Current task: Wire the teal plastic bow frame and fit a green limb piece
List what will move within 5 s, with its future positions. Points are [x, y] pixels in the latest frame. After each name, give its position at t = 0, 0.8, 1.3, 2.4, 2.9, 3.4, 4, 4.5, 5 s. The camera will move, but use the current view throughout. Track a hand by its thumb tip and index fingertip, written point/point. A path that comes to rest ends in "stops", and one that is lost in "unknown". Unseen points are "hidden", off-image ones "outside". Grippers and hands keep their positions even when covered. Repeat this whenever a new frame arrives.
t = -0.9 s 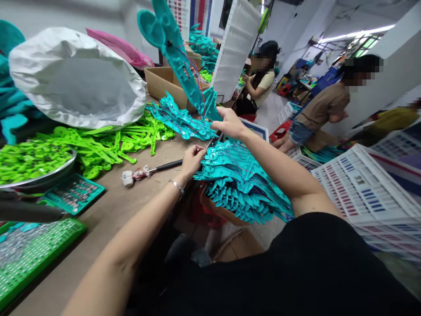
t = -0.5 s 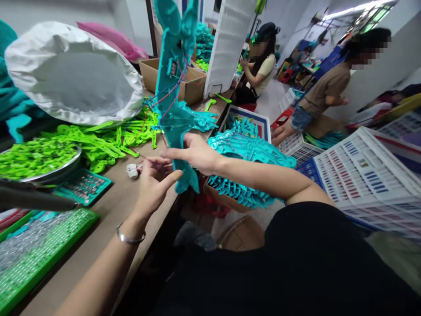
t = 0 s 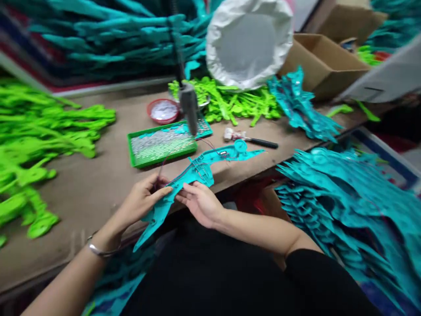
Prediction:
teal plastic bow frame with wires: [197, 170] [171, 180] stops
left hand: [173, 187]/[170, 186] [132, 182]/[140, 177] [166, 234]/[178, 226] [154, 241]/[151, 238] [121, 251]/[123, 252] [99, 206]/[102, 194] [97, 196]/[99, 191] [98, 194]/[92, 188] unknown
right hand: [182, 183]/[189, 187] [229, 160]/[222, 156] [212, 170]/[204, 170] [205, 169]/[200, 169] [202, 168]/[202, 161] [203, 167]/[204, 160] [205, 166]/[206, 162] [207, 166]/[208, 163] [187, 176]/[180, 143]

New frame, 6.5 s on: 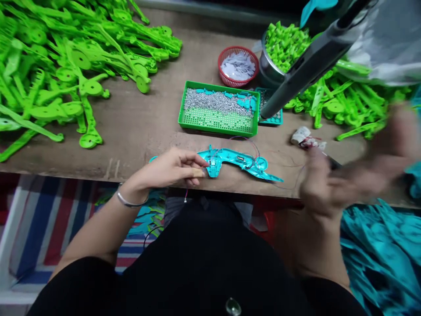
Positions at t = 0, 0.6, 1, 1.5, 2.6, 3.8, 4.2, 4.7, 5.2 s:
left hand: [208, 175]/[209, 169] [207, 170]/[214, 166] [210, 161]/[213, 157] [208, 171]/[210, 172] [219, 179]/[211, 141] [217, 157]/[215, 164] [218, 158]/[217, 164] [207, 164]/[204, 165] [208, 160]/[206, 163]

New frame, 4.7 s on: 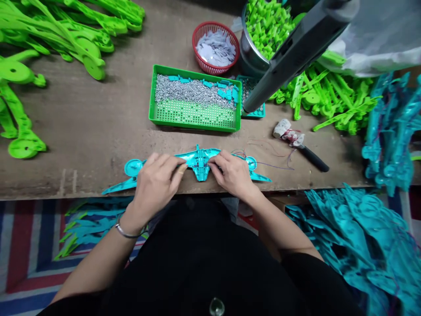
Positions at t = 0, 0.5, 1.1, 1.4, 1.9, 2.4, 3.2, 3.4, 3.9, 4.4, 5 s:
left hand: [187, 168]/[185, 168] [188, 162]/[187, 165] [173, 167]/[174, 167] [173, 169]/[175, 168] [174, 169]/[176, 168] [174, 169]/[176, 167] [123, 164]/[119, 169] [125, 163]/[117, 167] [123, 164]/[116, 165] [105, 163]/[91, 160] [107, 162]/[90, 159]
right hand: [210, 163]/[209, 164] [209, 165]/[205, 164] [213, 164]/[207, 160] [211, 163]/[206, 148] [209, 166]/[207, 158] [210, 163]/[206, 156] [246, 153]/[242, 156] [243, 175]/[244, 171] [223, 158]/[226, 159] [226, 154]/[232, 154] [219, 157]/[217, 162]

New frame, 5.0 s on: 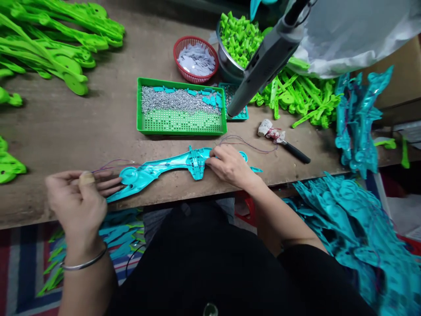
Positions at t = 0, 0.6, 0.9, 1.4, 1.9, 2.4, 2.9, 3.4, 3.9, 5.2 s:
teal plastic bow frame with wires: [195, 162] [195, 160] [195, 160] [198, 161] [213, 158] stops
green plastic limb piece: hidden hidden hidden hidden hidden hidden [29, 54] [68, 129] [120, 168] [133, 174]
left hand: [96, 177]/[78, 176] [93, 180]/[71, 178] [93, 179]/[72, 177] [86, 175]/[74, 179] [94, 167]/[96, 169] [102, 165]/[98, 163] [34, 44]/[12, 40] [77, 129]/[58, 117] [126, 171]/[88, 155] [151, 186]/[144, 168]
right hand: [210, 160]/[208, 165] [228, 154]/[224, 154] [215, 161]/[217, 164] [218, 156]/[214, 156] [177, 170]/[169, 164] [105, 157]/[104, 158] [147, 158]/[147, 161] [159, 158]/[159, 161] [164, 160]/[165, 162] [167, 165]/[168, 165]

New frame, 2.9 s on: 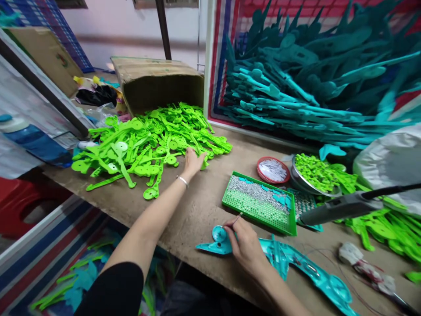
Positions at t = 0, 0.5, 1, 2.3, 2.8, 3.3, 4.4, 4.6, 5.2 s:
green plastic limb piece: [199, 154] [197, 189] [201, 222] [208, 232] [207, 233] [203, 232] stops
left hand: [204, 153]/[198, 150] [201, 191]/[196, 181] [207, 228]/[189, 203] [218, 253]/[214, 231] [213, 254]/[207, 230] [202, 246]/[194, 229] [206, 233]/[201, 228] [209, 240]/[202, 227] [212, 240]/[202, 228]
right hand: [227, 226]/[225, 228] [230, 230]/[229, 231] [233, 233]/[230, 235] [233, 239]/[231, 239] [227, 231]/[227, 235] [209, 231]/[210, 236] [210, 233]/[210, 236] stops

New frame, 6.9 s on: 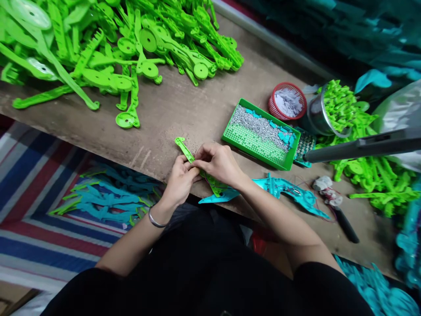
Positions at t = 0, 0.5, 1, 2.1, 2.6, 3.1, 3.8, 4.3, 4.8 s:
right hand: [193, 162]/[195, 162] [201, 148]/[194, 148] [189, 156]/[181, 158] [194, 155]/[187, 154] [194, 153]/[187, 155] [195, 154]/[188, 154] [193, 154]/[189, 156] [195, 157]/[190, 158] [190, 165]/[188, 168]

